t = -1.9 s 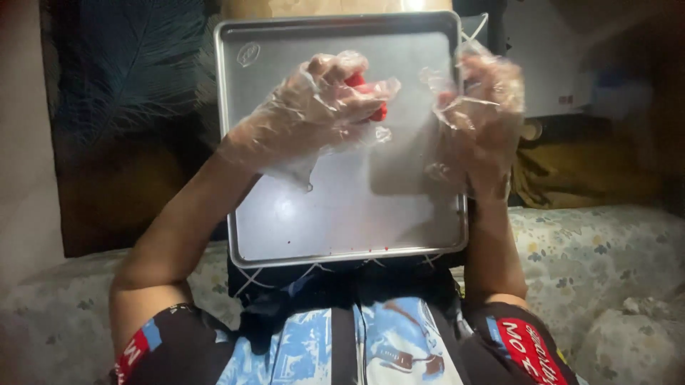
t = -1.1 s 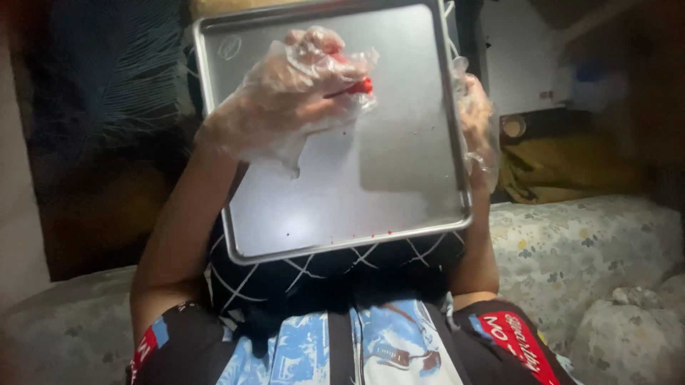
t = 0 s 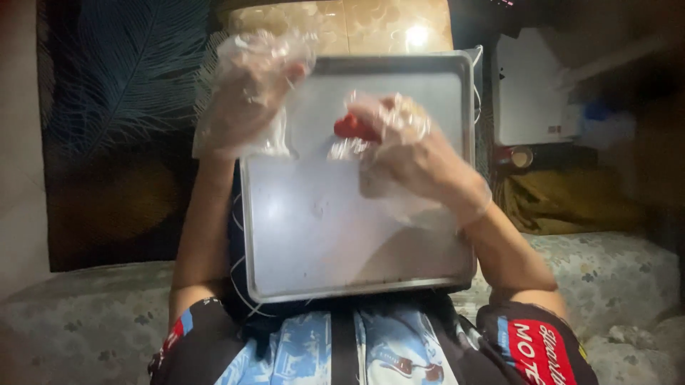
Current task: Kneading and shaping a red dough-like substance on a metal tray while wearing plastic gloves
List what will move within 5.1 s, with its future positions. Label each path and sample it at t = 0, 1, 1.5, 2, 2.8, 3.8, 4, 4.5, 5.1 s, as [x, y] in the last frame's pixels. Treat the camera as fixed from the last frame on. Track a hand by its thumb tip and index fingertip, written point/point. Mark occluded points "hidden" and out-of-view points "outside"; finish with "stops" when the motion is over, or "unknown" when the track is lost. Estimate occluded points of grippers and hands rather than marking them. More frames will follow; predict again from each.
red dough lump: [355, 126] [354, 160] [358, 162] [362, 163] hidden [370, 172] [370, 172] [356, 169] [340, 166]
square metal tray: [359, 178] [362, 183] [361, 185] [363, 186] [362, 187] [356, 193] stops
left hand: [296, 73]/[286, 87] [276, 75]/[277, 61] [254, 78]/[255, 65] [273, 79]/[272, 71] [275, 77]/[276, 72] [276, 75]/[274, 68] [278, 83]/[281, 71] [262, 78]/[258, 64] [283, 70]/[292, 60]
right hand: [363, 152]/[348, 104] [362, 190]/[363, 156] [331, 189]/[324, 174] [358, 200]/[364, 182] [332, 179]/[345, 173] [380, 158]/[387, 112] [406, 145]/[413, 100] [332, 192]/[315, 177] [344, 222]/[331, 193]

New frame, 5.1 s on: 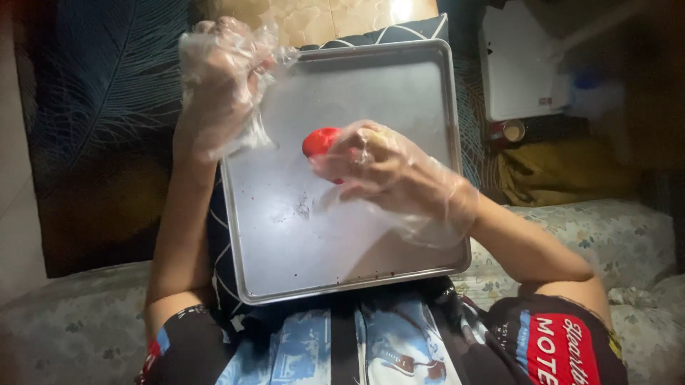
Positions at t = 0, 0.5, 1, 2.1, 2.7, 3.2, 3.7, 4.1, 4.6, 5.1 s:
red dough lump: [323, 147] [359, 180] [351, 157] hidden hidden [318, 158] [318, 158] [336, 124] [342, 132] [347, 141]
left hand: [260, 55]/[269, 45] [351, 178]/[358, 160] [355, 186]/[344, 160] [359, 171]/[360, 140] [366, 167]/[369, 141] [362, 51]/[377, 2] [361, 50]/outside [337, 168]/[349, 159] [360, 170]/[351, 159] [315, 140]/[347, 146]
right hand: [332, 204]/[314, 174] [370, 139]/[369, 124] [365, 144]/[376, 124] [385, 133]/[371, 121] [375, 140]/[376, 118] [350, 138]/[344, 111] [313, 180]/[299, 171] [396, 159]/[388, 157] [383, 153]/[385, 146] [384, 152]/[387, 147]

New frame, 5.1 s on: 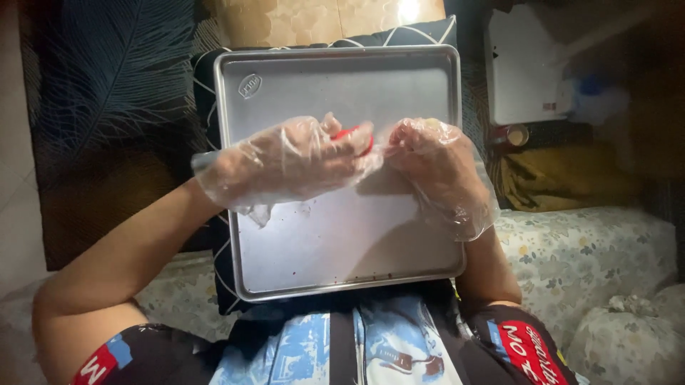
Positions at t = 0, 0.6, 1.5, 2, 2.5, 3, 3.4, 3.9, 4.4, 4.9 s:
red dough lump: [352, 139] [354, 154] hidden hidden [352, 142] [339, 133] [329, 126] hidden hidden hidden
left hand: [319, 138]/[352, 144] [373, 154]/[345, 144] [383, 180]/[372, 153] [389, 168]/[354, 162] [350, 166]/[367, 153] [373, 156]/[343, 157] [353, 167]/[368, 152] [344, 142]/[341, 154] [362, 174]/[363, 130] [358, 168]/[369, 145]
right hand: [389, 151]/[392, 146] [389, 148]/[387, 142] [394, 143]/[394, 141] [399, 136]/[397, 134] [404, 135]/[397, 133] [400, 138]/[398, 135] [397, 142]/[397, 125] [451, 93]/[458, 71] [419, 123]/[415, 110] [382, 167]/[385, 152]

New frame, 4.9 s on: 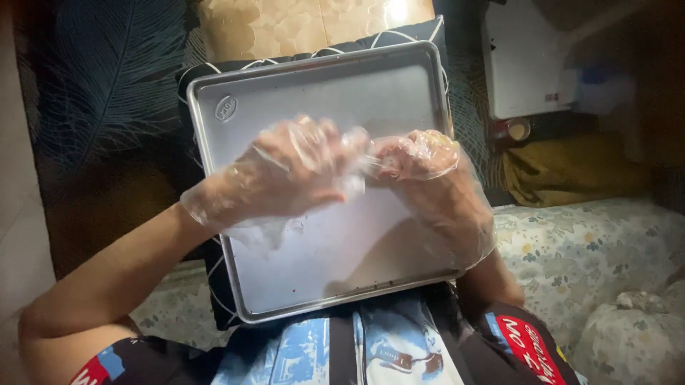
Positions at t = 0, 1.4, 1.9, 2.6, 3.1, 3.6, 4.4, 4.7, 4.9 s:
red dough lump: hidden hidden hidden [349, 154] hidden hidden hidden hidden [338, 133]
left hand: [348, 177]/[358, 152] [362, 177]/[366, 160] [354, 186]/[350, 178] [364, 175]/[344, 154] [336, 148]/[349, 138] [365, 185]/[339, 177] [342, 159]/[339, 162] [355, 163]/[359, 145] [333, 151]/[348, 136]
right hand: [374, 173]/[377, 158] [379, 158]/[384, 147] [378, 154]/[383, 144] [382, 153]/[382, 144] [383, 157]/[381, 151] [374, 159]/[379, 147] [384, 157]/[383, 155] [369, 177]/[381, 146] [373, 164]/[382, 149]

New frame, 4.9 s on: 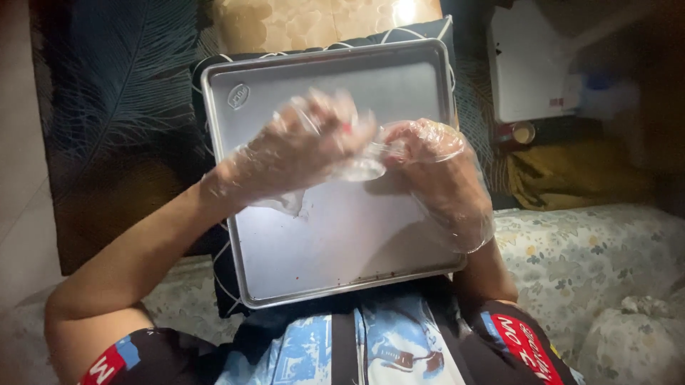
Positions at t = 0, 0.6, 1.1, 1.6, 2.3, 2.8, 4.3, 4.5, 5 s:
red dough lump: [346, 128] hidden hidden hidden hidden hidden [348, 156] hidden hidden
left hand: [339, 146]/[356, 131] [359, 148]/[335, 150] [359, 193]/[354, 179] [364, 170]/[351, 167] [358, 175]/[354, 172] [356, 163]/[352, 148] [350, 177]/[367, 156] [350, 167]/[373, 152] [363, 166]/[350, 154]
right hand: [379, 160]/[389, 145] [390, 154]/[392, 144] [388, 156]/[390, 145] [393, 151]/[388, 138] [386, 154]/[386, 142] [387, 153]/[386, 145] [384, 161]/[385, 138] [385, 161]/[379, 144] [390, 152]/[384, 140]

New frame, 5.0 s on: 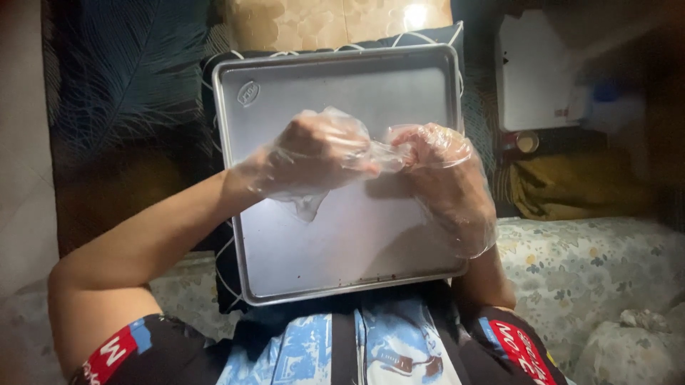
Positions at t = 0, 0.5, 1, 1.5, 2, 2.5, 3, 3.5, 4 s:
left hand: [374, 167]/[361, 155] [325, 125]/[354, 126] [372, 161]/[358, 153] [360, 175]/[383, 163] [371, 166]/[369, 165] [353, 140]/[381, 140] [376, 162]/[355, 155] [346, 164]/[367, 146] [348, 176]/[369, 137]

